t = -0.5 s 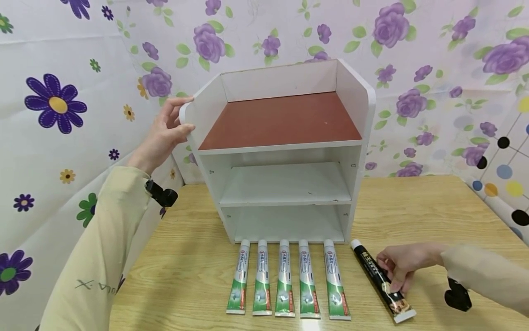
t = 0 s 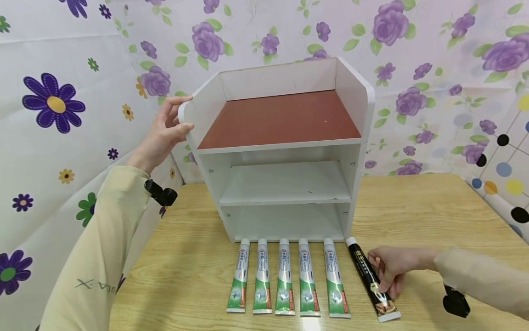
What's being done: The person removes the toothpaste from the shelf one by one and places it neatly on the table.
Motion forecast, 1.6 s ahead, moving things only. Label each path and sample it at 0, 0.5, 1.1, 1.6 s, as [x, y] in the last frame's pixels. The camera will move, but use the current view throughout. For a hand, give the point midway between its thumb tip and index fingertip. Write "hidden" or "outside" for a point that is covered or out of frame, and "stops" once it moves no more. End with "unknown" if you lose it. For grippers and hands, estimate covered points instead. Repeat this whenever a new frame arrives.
right hand: [372, 276] [362, 273] [356, 270] [353, 270]

